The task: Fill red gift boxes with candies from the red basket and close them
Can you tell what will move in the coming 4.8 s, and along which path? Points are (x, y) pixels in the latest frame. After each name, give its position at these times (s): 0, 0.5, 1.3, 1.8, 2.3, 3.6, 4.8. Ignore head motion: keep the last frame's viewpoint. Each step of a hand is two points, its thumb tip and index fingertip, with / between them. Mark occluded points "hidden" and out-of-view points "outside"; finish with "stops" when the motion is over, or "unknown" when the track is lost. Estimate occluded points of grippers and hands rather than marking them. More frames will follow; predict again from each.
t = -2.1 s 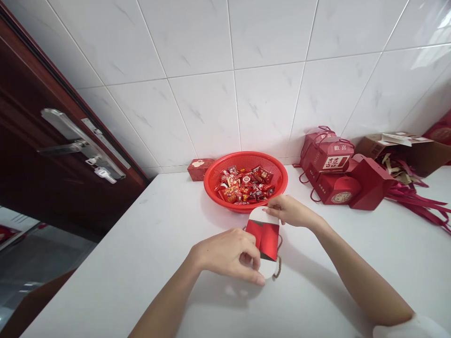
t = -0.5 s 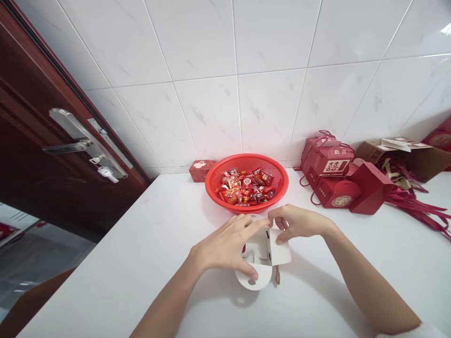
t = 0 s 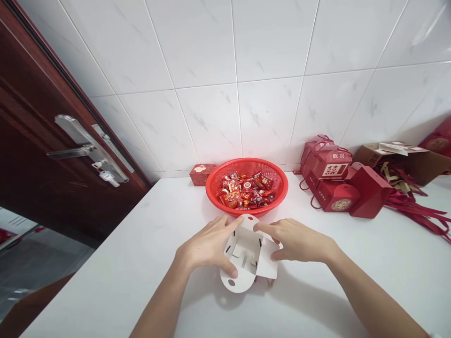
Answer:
red gift box with tan rope handles: (248, 254) (256, 250) (254, 242) stops
left hand: (236, 277)/(245, 216) (245, 263)/(255, 226) (240, 194)/(237, 192) (244, 184)/(250, 183) unknown
right hand: (276, 258)/(260, 239) (280, 256)/(270, 232) (248, 174)/(251, 174) (261, 169)/(260, 168) (263, 168)/(264, 168) (267, 167)/(267, 167) (265, 166)/(268, 169)

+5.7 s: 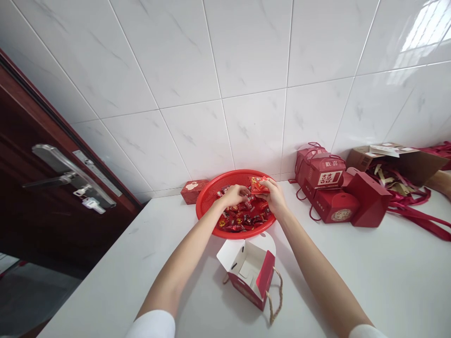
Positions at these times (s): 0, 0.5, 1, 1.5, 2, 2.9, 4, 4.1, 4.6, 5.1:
red gift box with tan rope handles: (249, 271) (249, 271) (249, 271) (249, 271) (249, 271) (249, 271) (251, 280) (251, 280) (252, 283) (250, 285)
bunch of red and orange wrapped candies: (259, 186) (256, 187) (250, 189) (247, 190) (244, 194) (258, 242) (251, 273) (251, 273) (252, 282) (249, 280)
left hand: (246, 199)/(250, 197) (239, 187)/(241, 181) (238, 187)/(236, 183) (234, 184)/(232, 180) (228, 191)/(228, 189) (235, 221)/(240, 215) (229, 288)/(236, 259) (230, 287)/(238, 258) (230, 288)/(233, 260) (233, 290)/(231, 263)
right hand: (259, 182)/(262, 185) (257, 179)/(259, 179) (255, 181)/(256, 173) (251, 185)/(253, 183) (249, 188)/(251, 185) (247, 257)/(246, 232) (252, 253)/(236, 254) (251, 254)/(238, 254) (248, 278)/(254, 287) (256, 279)/(248, 268)

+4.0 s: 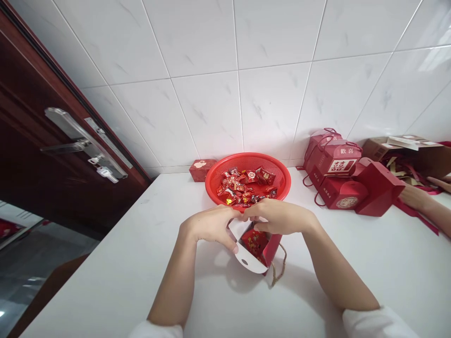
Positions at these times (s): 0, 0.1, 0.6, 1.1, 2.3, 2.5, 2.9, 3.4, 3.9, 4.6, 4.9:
red gift box with tan rope handles: (256, 248) (256, 248) (256, 251) (256, 252) (266, 253) (267, 254) (271, 255) (289, 247) (293, 255) (351, 183) (350, 183)
left hand: (237, 252)/(243, 230) (237, 252)/(244, 230) (237, 253)/(239, 231) (240, 254)/(238, 233) (260, 258)/(265, 238) (261, 258)/(265, 234) (267, 262)/(270, 235) (280, 234)/(286, 206) (290, 242)/(299, 216) (266, 211)/(270, 204) (266, 210)/(270, 204)
right hand: (258, 226)/(243, 226) (258, 227)/(245, 226) (252, 247)/(258, 254) (263, 247)/(255, 237) (287, 235)/(285, 239) (286, 239)/(289, 256) (309, 237)/(314, 249) (298, 223)/(299, 211) (309, 213)/(305, 214) (372, 139)/(367, 138) (359, 144)/(356, 141)

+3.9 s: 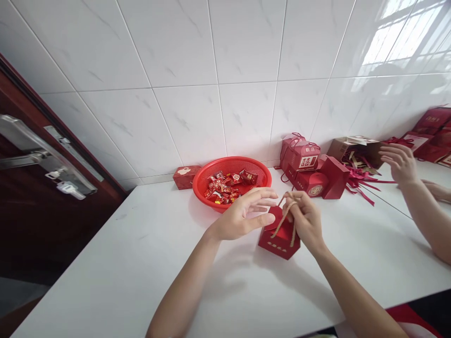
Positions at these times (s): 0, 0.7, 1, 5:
red gift box with tan rope handles: (280, 235) (316, 174) (315, 175) (322, 169)
left hand: (276, 219)/(281, 199) (254, 204)/(256, 199) (253, 204)/(256, 199) unknown
right hand: (287, 197)/(285, 200) (325, 139)/(322, 139) (317, 144)/(315, 142) outside

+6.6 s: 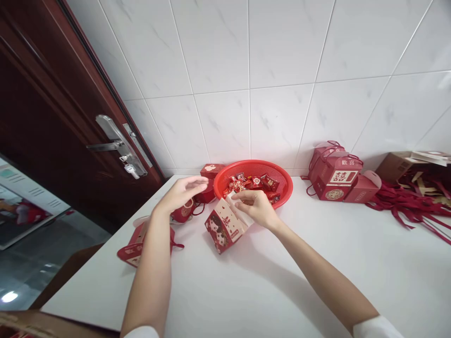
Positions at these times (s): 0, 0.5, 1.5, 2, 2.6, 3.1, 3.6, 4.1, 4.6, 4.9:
gift box with cartoon couple: (227, 225) (256, 237) (254, 225) stops
left hand: (214, 187)/(212, 183) (251, 212)/(244, 213) (243, 195)/(250, 193) (247, 192)/(252, 189) (259, 172)/(256, 169) (257, 191)/(263, 188) (263, 190)/(262, 194) (261, 173)/(265, 167) (264, 171)/(263, 174) (263, 170)/(258, 178)
right hand: (236, 204)/(230, 201) (267, 191)/(266, 193) (261, 187)/(267, 188) (267, 174)/(272, 173) (266, 176)/(266, 173) (269, 171)/(270, 169) (272, 166)/(274, 168) stops

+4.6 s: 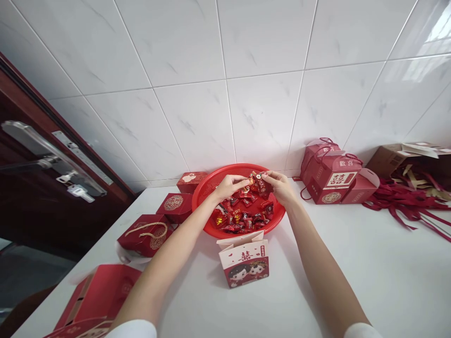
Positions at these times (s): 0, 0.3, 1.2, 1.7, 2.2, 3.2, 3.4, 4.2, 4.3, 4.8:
bunch of dark red wrapped candies: (259, 184) (258, 184) (265, 182) (265, 182) (265, 182) (286, 218) (291, 220) (276, 219) (271, 215) (244, 229)
small red wrapped candy: hidden hidden hidden hidden (249, 232) outside (279, 312) hidden hidden hidden
left hand: (252, 182)/(252, 183) (251, 181)/(246, 190) (238, 218)/(243, 211) (244, 202)/(245, 200) (250, 231)/(244, 225) outside (282, 314)/(279, 314) (234, 237)/(242, 241) (235, 239)/(243, 239) (242, 257)/(244, 231)
right hand: (260, 175)/(262, 177) (260, 175)/(262, 177) (267, 172)/(270, 174) (268, 171)/(270, 173) (268, 172)/(270, 174) (282, 204)/(279, 202) (284, 209)/(281, 206) (271, 208)/(268, 207) (267, 206)/(264, 204) (238, 223)/(241, 222)

